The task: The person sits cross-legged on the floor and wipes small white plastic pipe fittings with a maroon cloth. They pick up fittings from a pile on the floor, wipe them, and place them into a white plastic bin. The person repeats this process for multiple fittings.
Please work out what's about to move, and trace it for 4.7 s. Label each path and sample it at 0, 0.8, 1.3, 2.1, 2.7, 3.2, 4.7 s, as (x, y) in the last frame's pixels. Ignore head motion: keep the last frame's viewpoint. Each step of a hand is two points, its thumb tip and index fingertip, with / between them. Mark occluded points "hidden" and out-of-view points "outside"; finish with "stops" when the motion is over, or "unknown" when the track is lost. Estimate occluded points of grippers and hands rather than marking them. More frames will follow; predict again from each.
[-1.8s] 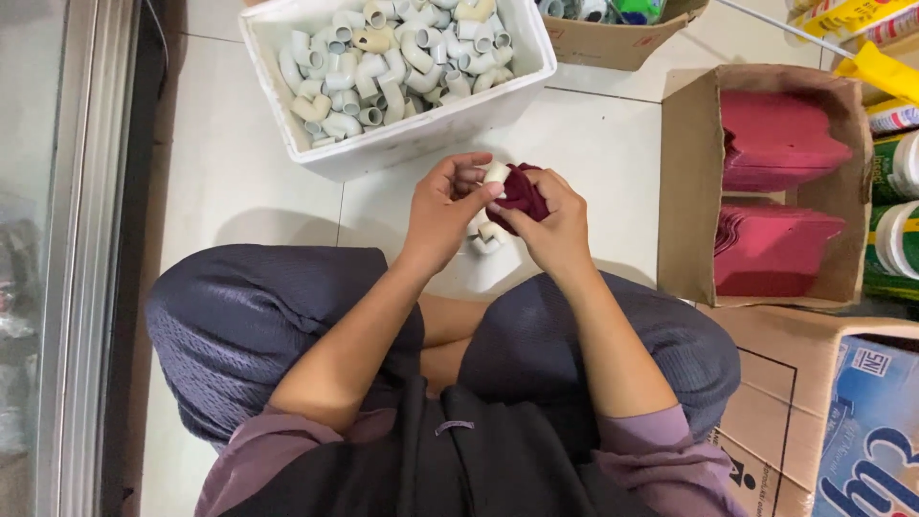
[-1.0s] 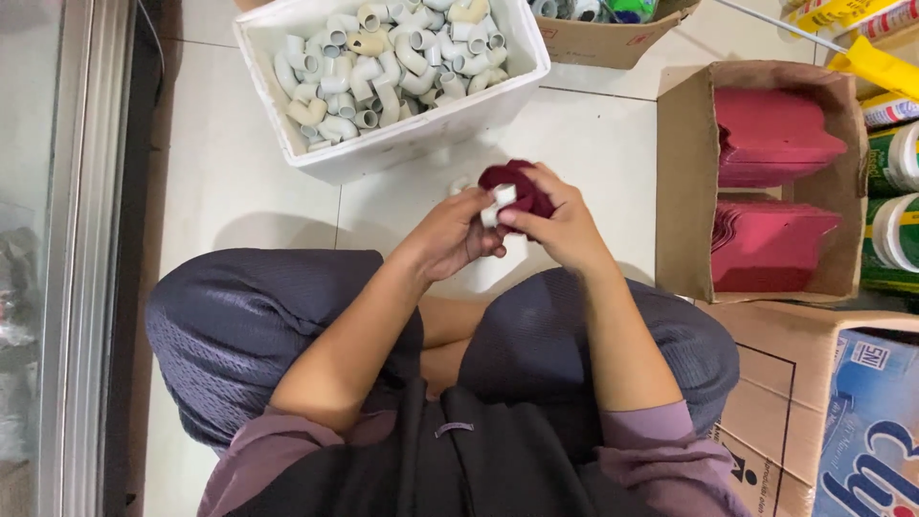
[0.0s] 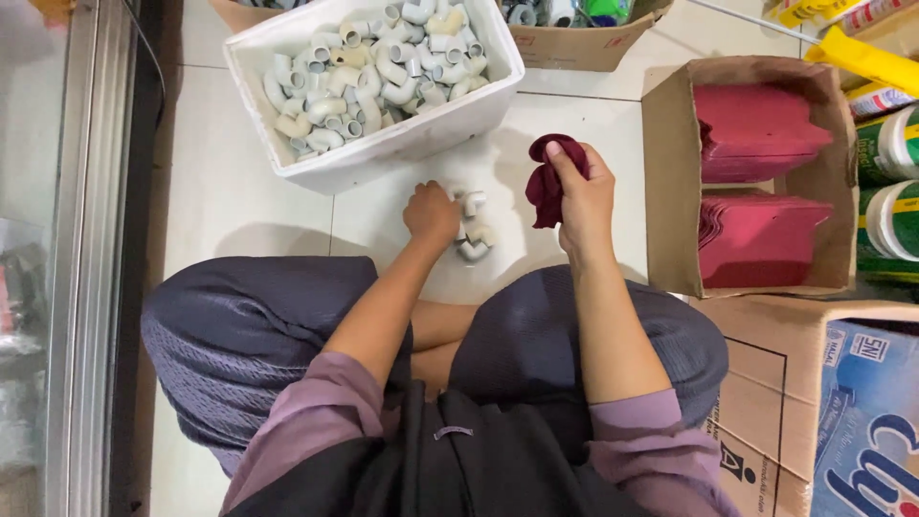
maroon cloth: (551, 178) (488, 193) (485, 195) (491, 183) (554, 174) (544, 175) (480, 190)
white plastic elbow fitting: (454, 197) (458, 189) (451, 178) (458, 196) hidden hidden hidden
white plastic elbow fitting: (472, 203) (472, 203) (472, 203) (472, 203) (472, 203) (494, 190) (465, 179)
left hand: (452, 202)/(439, 199) (467, 204)/(453, 178) (463, 193)/(462, 177) (469, 209)/(452, 164) (486, 165)/(478, 156) (495, 200)/(481, 190) (476, 187)/(463, 161)
right hand: (549, 145)/(552, 149) (468, 201)/(474, 172) (465, 202)/(476, 186) (487, 194)/(473, 168) (549, 151)/(544, 147) (540, 154)/(537, 151) (481, 190)/(478, 159)

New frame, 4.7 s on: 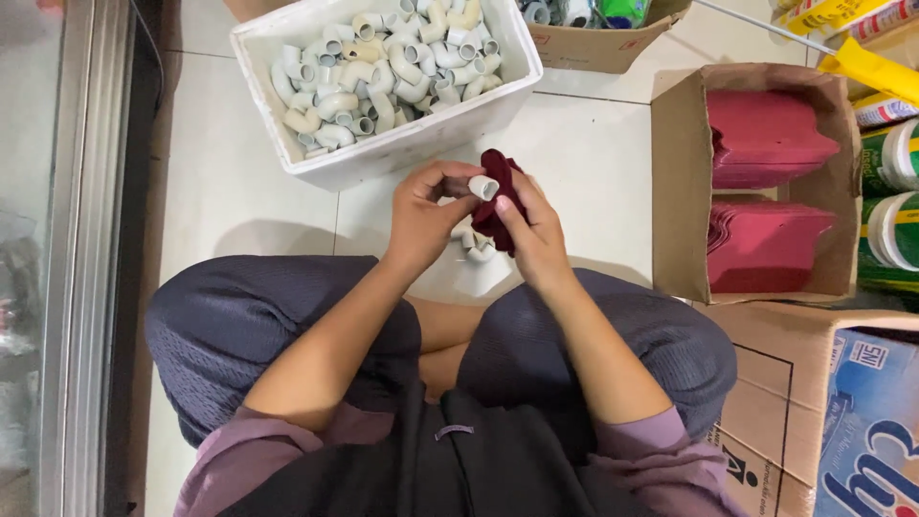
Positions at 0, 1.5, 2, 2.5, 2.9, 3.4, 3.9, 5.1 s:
maroon cloth: (497, 198) (589, 182) (544, 173) (510, 211) (509, 200) (514, 210) (508, 205) (560, 199)
white plastic elbow fitting: (482, 238) hidden (498, 196) (481, 193) (483, 178) (497, 185) hidden hidden
left hand: (492, 195)/(480, 168) (491, 214)/(487, 209) (510, 205)/(495, 194) (495, 201)/(477, 185) (489, 187)/(483, 175) (503, 203)/(493, 169) (489, 197)/(501, 205) (435, 242)/(435, 235)
right hand: (498, 199)/(495, 166) (590, 166)/(605, 147) (535, 171)/(546, 157) (502, 195)/(498, 170) (488, 205)/(503, 184) (496, 207)/(513, 210) (486, 213)/(494, 193) (557, 178)/(561, 159)

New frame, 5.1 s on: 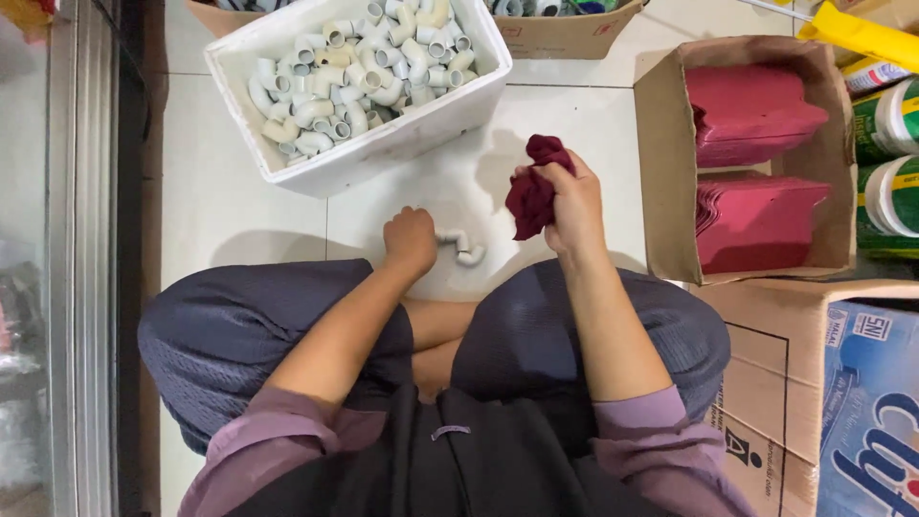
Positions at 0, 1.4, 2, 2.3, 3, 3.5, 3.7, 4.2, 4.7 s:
maroon cloth: (536, 188) (493, 204) (515, 197) (528, 180) (480, 175) (464, 196) (475, 206) (519, 215) (493, 186)
white plastic elbow fitting: hidden (459, 164) (398, 117) hidden hidden hidden hidden hidden hidden
white plastic elbow fitting: (455, 238) (455, 238) (455, 238) (455, 238) (459, 186) (441, 200) (439, 199) (447, 179) (454, 176)
left hand: (423, 241)/(423, 234) (460, 173)/(460, 156) (378, 127)/(387, 124) (364, 133)/(350, 118) (464, 195)/(459, 179) (464, 196)/(444, 164) (465, 203)/(460, 176) (462, 186)/(462, 159) (447, 173)/(464, 168)
right hand: (530, 167)/(534, 148) (475, 206)/(480, 192) (514, 153)/(513, 172) (512, 162)/(528, 145) (454, 182)/(475, 161) (454, 191)/(459, 169) (456, 191)/(461, 183) (517, 158)/(504, 190) (474, 186)/(488, 159)

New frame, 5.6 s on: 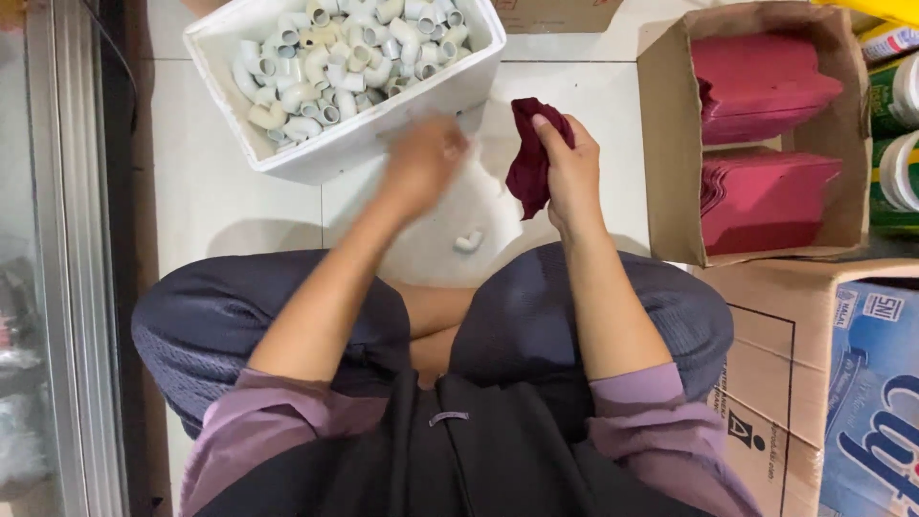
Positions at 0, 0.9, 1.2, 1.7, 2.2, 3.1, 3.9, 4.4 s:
maroon cloth: (534, 155) (477, 186) (488, 194) (481, 183) (474, 173) (611, 88) (452, 161) (621, 171)
white plastic elbow fitting: (468, 241) (448, 162) (488, 178) (456, 156) (455, 162) hidden hidden hidden
left hand: (461, 147)/(462, 143) (457, 193)/(420, 159) (475, 201)/(465, 176) (455, 157)/(436, 143) (461, 165)/(461, 140) (305, 88)/(288, 66) (226, 119)/(220, 104) (258, 110)/(259, 99)
right hand: (538, 120)/(535, 128) (459, 188)/(452, 160) (466, 194)/(475, 168) (456, 167)/(462, 170) (456, 189)/(469, 149) (584, 91)/(603, 58) (465, 171)/(462, 171) (614, 182)/(636, 164)

